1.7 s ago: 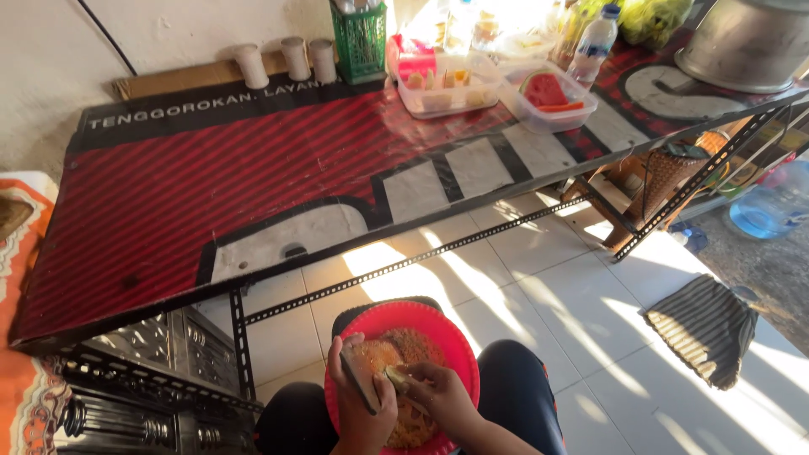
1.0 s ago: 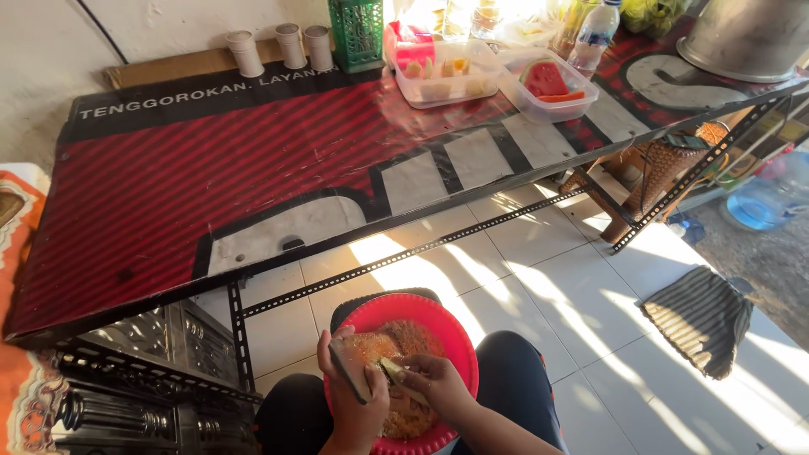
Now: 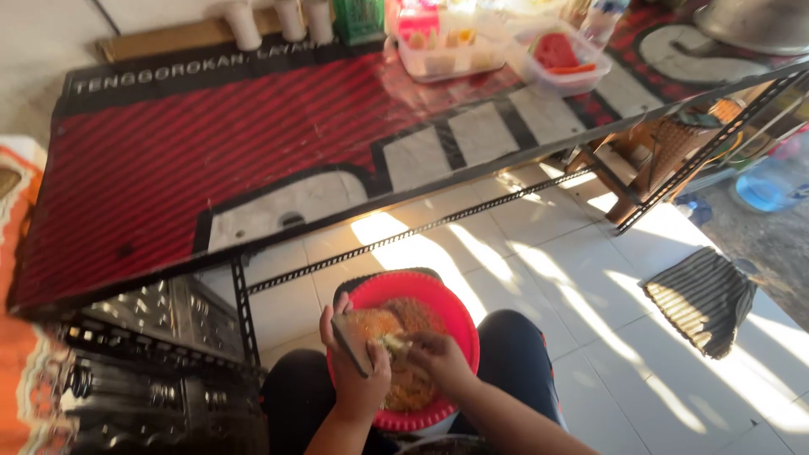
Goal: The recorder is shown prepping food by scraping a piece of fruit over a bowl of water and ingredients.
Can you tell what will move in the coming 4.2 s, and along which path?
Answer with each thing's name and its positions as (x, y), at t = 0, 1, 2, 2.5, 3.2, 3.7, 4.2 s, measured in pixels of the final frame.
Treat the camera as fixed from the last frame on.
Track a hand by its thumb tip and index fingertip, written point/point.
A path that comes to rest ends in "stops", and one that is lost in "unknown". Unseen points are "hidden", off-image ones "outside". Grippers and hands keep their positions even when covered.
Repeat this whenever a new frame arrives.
flat metal grater: (364, 335) (358, 323) (359, 328) (355, 322) (353, 320) (356, 320) (360, 324)
pale yellow fruit piece: (396, 344) (417, 327) (423, 331) (416, 334) (424, 339) (424, 334) (421, 344)
left hand: (369, 344)/(324, 309) (359, 329)/(315, 292) (359, 335)/(313, 300) (355, 332)/(311, 298) (351, 327)/(308, 293) (351, 330)/(309, 294) (362, 328)/(316, 297)
right hand: (407, 352)/(400, 340) (426, 335)/(428, 320) (424, 341)/(418, 324) (423, 350)/(415, 329) (427, 357)/(422, 331) (430, 351)/(423, 330) (419, 355)/(417, 339)

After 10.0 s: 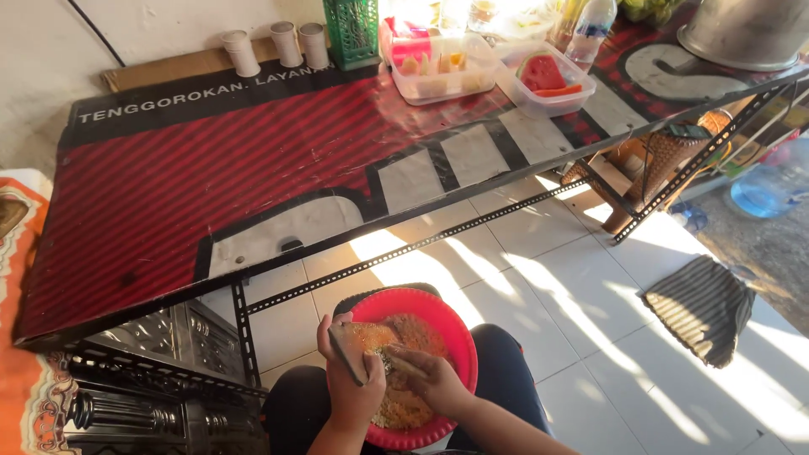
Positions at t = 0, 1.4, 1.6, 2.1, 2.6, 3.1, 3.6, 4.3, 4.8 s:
right hand: (411, 380)/(393, 350) (415, 366)/(405, 349) (409, 381)/(398, 352) (404, 371)/(400, 357) (406, 367)/(396, 357) stops

